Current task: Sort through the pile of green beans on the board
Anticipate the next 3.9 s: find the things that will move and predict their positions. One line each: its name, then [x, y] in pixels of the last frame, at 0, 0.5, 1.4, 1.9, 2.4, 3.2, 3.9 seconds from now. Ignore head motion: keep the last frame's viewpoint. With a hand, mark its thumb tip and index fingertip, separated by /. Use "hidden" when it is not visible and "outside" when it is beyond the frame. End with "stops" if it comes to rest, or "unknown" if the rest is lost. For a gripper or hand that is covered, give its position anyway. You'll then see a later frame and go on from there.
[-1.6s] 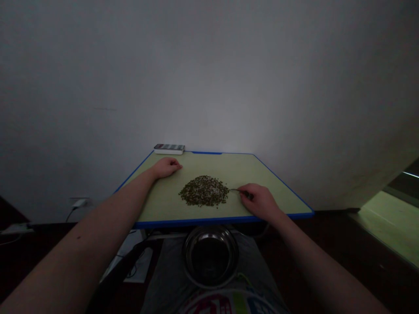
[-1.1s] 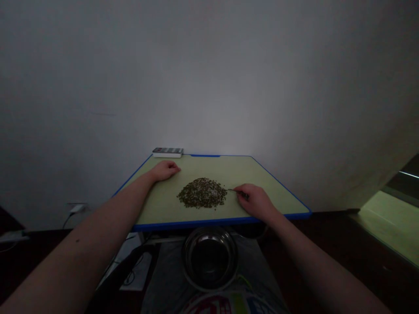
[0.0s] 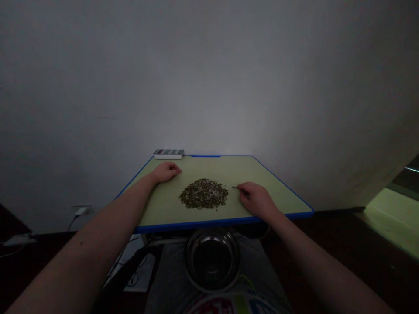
small clear plastic scraper: [238, 188] [240, 186] [247, 172] [228, 172] [232, 187] [235, 192] [231, 195]
right hand: [242, 193]/[235, 189] [243, 191]/[238, 186] [248, 172]/[248, 168] [233, 175]/[228, 167] [237, 192]/[229, 189] [239, 195]/[229, 192] [238, 198]/[227, 194]

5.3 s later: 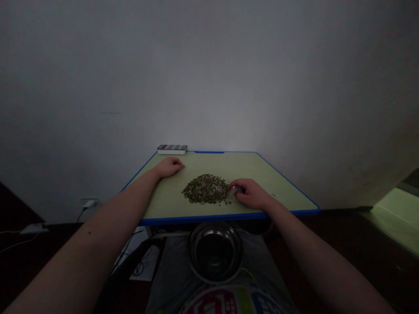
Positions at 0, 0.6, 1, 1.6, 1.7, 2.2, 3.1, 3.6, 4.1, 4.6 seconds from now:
small clear plastic scraper: [232, 193] [230, 196] [230, 197] [224, 198] [227, 198] [241, 203] [217, 206] [217, 206] [212, 209] [236, 202]
right hand: [239, 194]/[228, 191] [238, 196]/[227, 193] [236, 197]/[225, 193] [233, 199]/[221, 196] [236, 198]/[224, 194] [245, 203]/[239, 198] [224, 205]/[214, 203] [224, 204]/[214, 202] [221, 209]/[209, 206] [243, 204]/[237, 204]

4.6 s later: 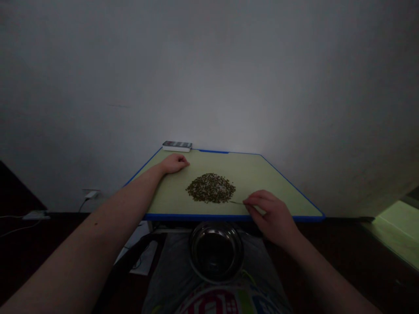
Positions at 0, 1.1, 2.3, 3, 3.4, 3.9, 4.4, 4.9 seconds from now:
small clear plastic scraper: [241, 203] [242, 204] [240, 206] [243, 201] [244, 188] [248, 180] [243, 191] [243, 193]
right hand: [249, 206]/[242, 205] [252, 211]/[241, 205] [248, 212]/[238, 206] [248, 206]/[240, 202] [248, 192]/[242, 189] [253, 184]/[246, 181] [249, 194]/[242, 191] [252, 197]/[243, 194]

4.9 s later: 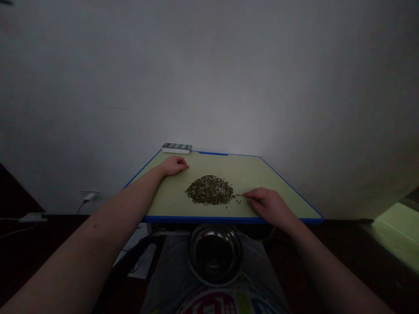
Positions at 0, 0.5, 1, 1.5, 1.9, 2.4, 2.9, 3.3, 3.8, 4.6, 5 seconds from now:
small clear plastic scraper: [243, 195] [243, 197] [241, 192] [252, 180] [241, 189] [241, 194] [241, 194] [241, 197] [242, 195] [240, 199] [240, 199]
right hand: [251, 199]/[243, 196] [252, 201]/[243, 198] [247, 197]/[239, 194] [255, 184]/[250, 182] [248, 193]/[240, 191] [247, 197]/[239, 196] [247, 197]/[239, 196] [249, 201]/[240, 199] [248, 199]/[240, 197] [247, 201]/[239, 200] [247, 202]/[239, 202]

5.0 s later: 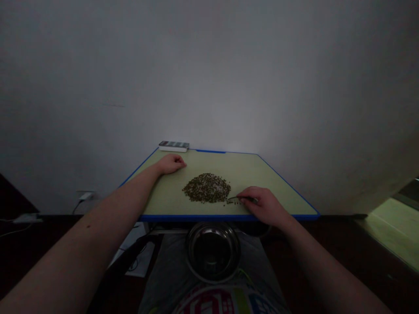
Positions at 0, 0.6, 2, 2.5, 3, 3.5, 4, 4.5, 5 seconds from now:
small clear plastic scraper: [237, 197] [236, 197] [250, 201] [230, 207] [221, 207] [224, 208] [226, 212] [236, 202] [235, 203]
right hand: [244, 200]/[236, 199] [242, 199]/[235, 198] [254, 201]/[250, 196] [234, 204]/[232, 201] [227, 205]/[220, 199] [231, 208]/[223, 200] [236, 217]/[226, 213] [246, 204]/[237, 202] [245, 212]/[235, 206]

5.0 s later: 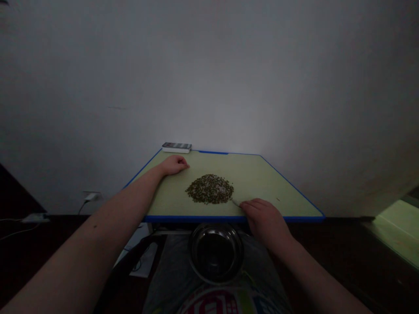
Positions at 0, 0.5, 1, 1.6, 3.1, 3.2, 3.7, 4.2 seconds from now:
small clear plastic scraper: [238, 204] [241, 202] [236, 202] [245, 199] [241, 196] [240, 198] [239, 201] [241, 202]
right hand: [249, 213]/[238, 208] [250, 211]/[240, 205] [245, 208]/[237, 205] [251, 205]/[244, 201] [247, 202]/[240, 200] stops

